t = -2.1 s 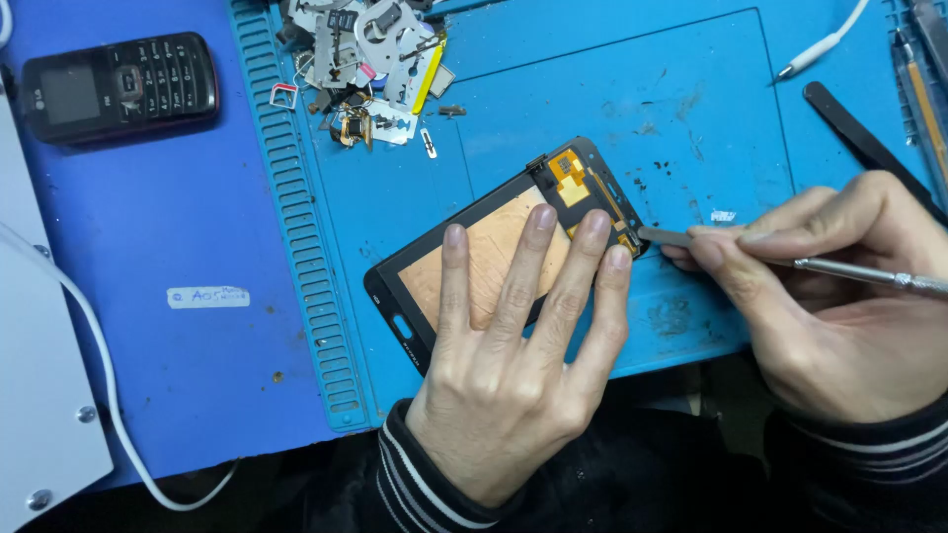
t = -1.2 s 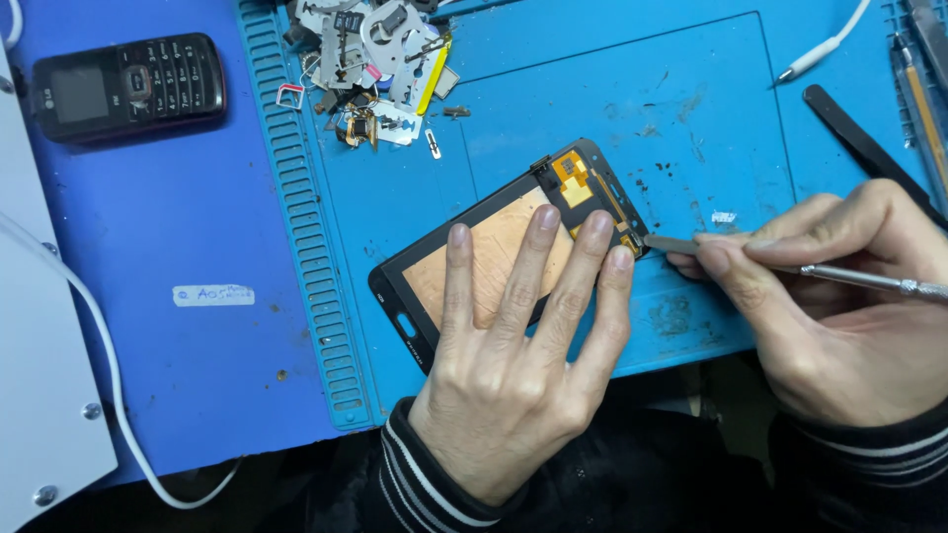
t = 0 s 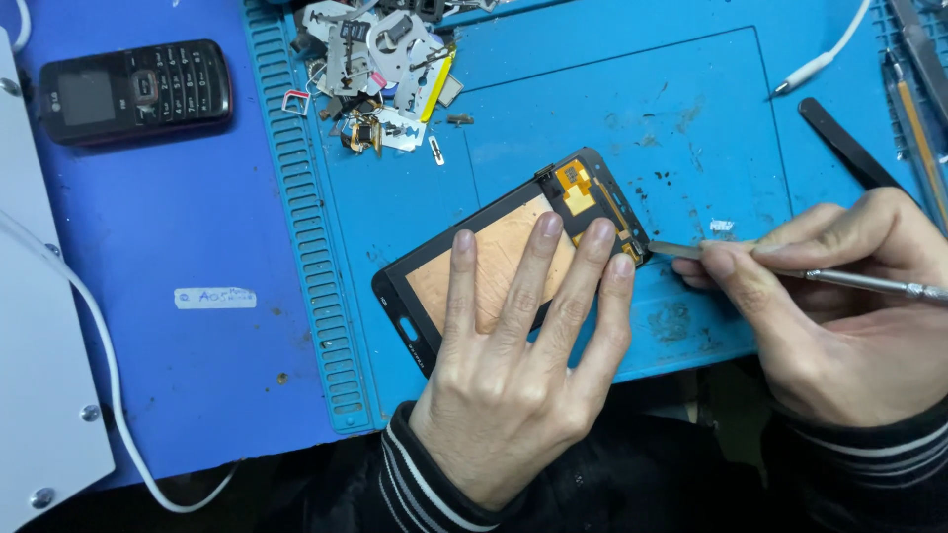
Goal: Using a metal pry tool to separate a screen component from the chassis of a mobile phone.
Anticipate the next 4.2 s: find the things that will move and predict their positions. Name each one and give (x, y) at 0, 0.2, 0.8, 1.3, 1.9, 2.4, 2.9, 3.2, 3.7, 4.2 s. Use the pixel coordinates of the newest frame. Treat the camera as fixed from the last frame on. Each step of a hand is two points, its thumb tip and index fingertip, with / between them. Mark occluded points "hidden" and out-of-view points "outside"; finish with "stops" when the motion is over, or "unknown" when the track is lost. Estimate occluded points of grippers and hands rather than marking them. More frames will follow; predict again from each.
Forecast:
right hand: (719, 259)/(797, 266) (722, 259)/(805, 270) (725, 263)/(806, 262) (718, 268)/(790, 272) (702, 254)/(783, 271) (710, 259)/(791, 266) (705, 254)/(783, 272) (707, 261)/(782, 275) (703, 257)/(777, 279) (712, 258)/(789, 273)

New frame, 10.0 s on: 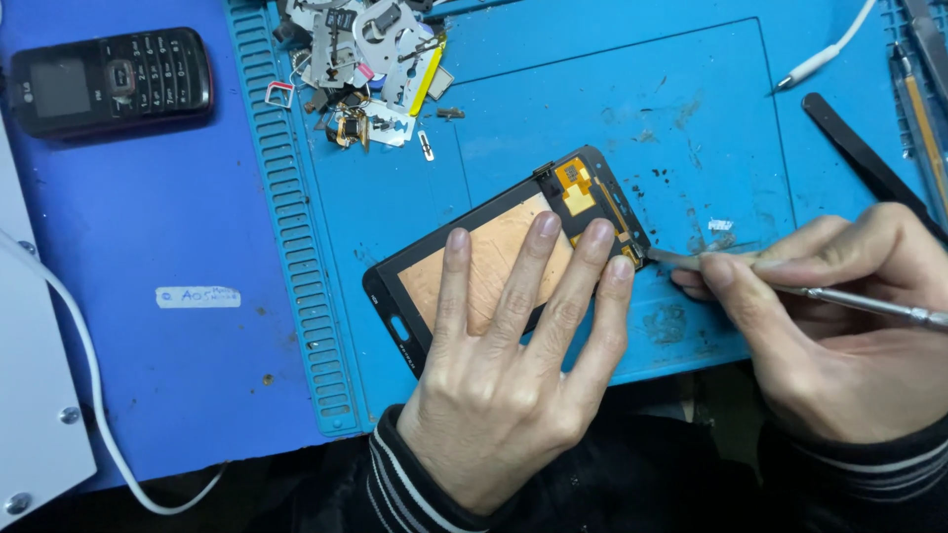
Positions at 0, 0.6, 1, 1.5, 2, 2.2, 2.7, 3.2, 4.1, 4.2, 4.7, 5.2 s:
right hand: (717, 274)/(805, 281) (728, 278)/(814, 285) (724, 271)/(809, 281) (720, 278)/(805, 285) (723, 283)/(802, 279) (723, 277)/(802, 279) (723, 277)/(807, 280) (716, 288)/(792, 295) (710, 289)/(788, 297) (709, 269)/(789, 278) (710, 283)/(785, 297) (710, 285)/(784, 300)

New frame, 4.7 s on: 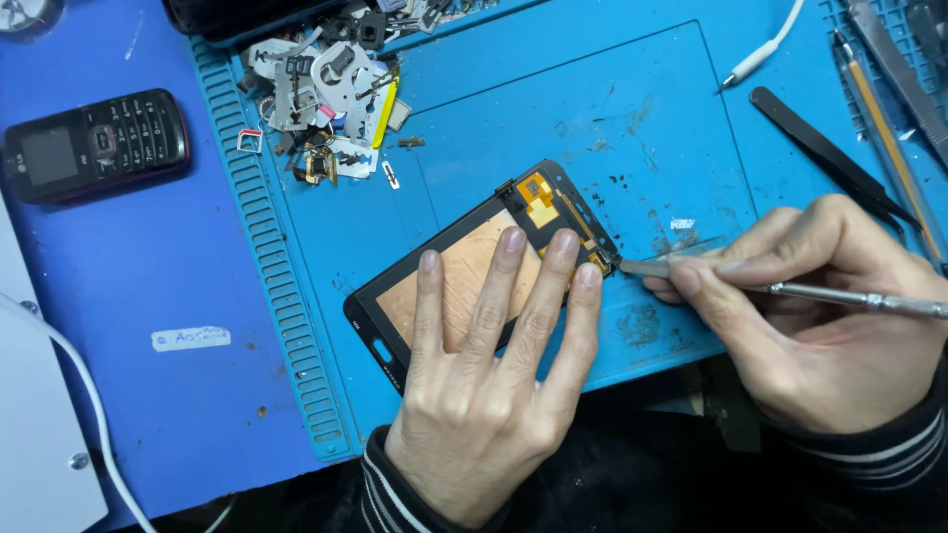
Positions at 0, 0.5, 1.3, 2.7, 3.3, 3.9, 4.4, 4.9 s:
metal pry tool with flat blade: (788, 289) (785, 289) (782, 299) (784, 296) (781, 292) (782, 277) (771, 278) (780, 277)
right hand: (683, 278)/(755, 288) (684, 281)/(755, 291) (687, 284)/(768, 295) (686, 287)/(759, 291) (683, 283)/(755, 286) (690, 265)/(763, 257) (676, 264)/(751, 269) (681, 256)/(762, 271)

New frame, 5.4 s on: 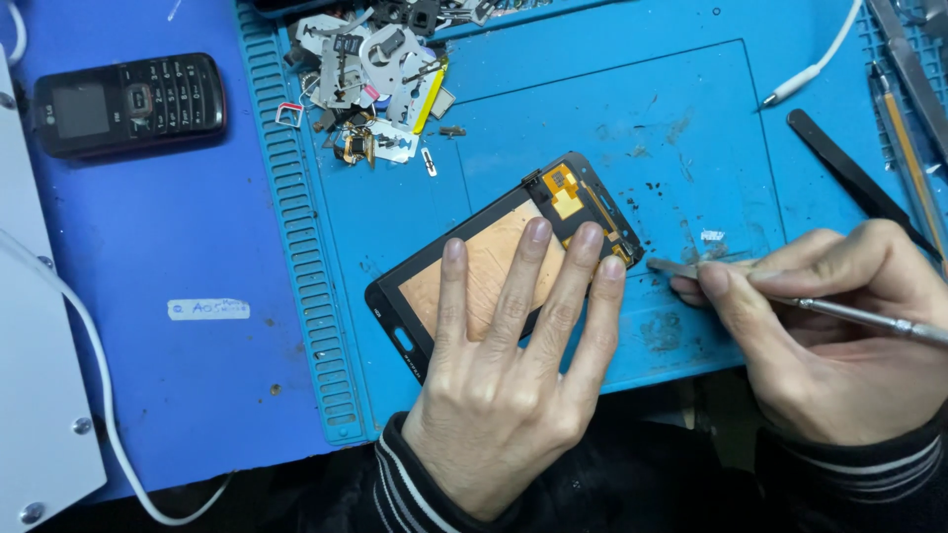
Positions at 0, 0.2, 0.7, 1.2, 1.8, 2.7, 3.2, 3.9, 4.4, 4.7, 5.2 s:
metal pry tool with flat blade: (807, 302) (795, 304) (800, 299) (797, 308) (798, 304) (788, 309) (796, 305) (802, 313) (798, 310) (792, 313) (790, 305)
right hand: (711, 276)/(795, 289) (699, 272)/(779, 292) (705, 270)/(789, 283) (703, 279)/(782, 304) (703, 277)/(786, 294) (699, 281)/(780, 295) (701, 278)/(783, 292) (705, 292)/(781, 303) (691, 294)/(766, 302) (686, 295)/(765, 307) (683, 284)/(765, 295)

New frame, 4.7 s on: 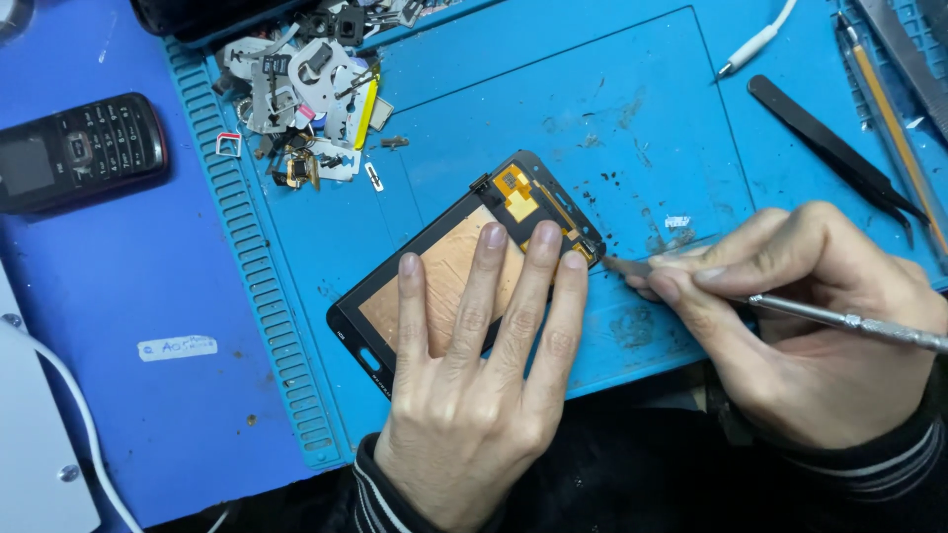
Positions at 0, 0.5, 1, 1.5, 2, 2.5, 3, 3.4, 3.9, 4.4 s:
metal pry tool with flat blade: (770, 301) (768, 291) (780, 302) (799, 239) (777, 183) (782, 185) (772, 195) (761, 211) (765, 197) (760, 202)
left hand: (559, 329)/(576, 255) (558, 327)/(576, 255) (563, 329)/(577, 255) (540, 336)/(568, 277) (527, 350)/(555, 295) (527, 344)/(543, 294) (528, 344)/(545, 297) (527, 348)/(546, 298) stops
right hand: (661, 287)/(740, 296) (657, 276)/(740, 283) (672, 287)/(752, 299) (726, 241)/(810, 192) (711, 196)/(777, 149) (741, 190)/(765, 150) (711, 203)/(735, 167) (698, 225)/(741, 183) (700, 209)/(734, 174) (697, 211)/(752, 169)

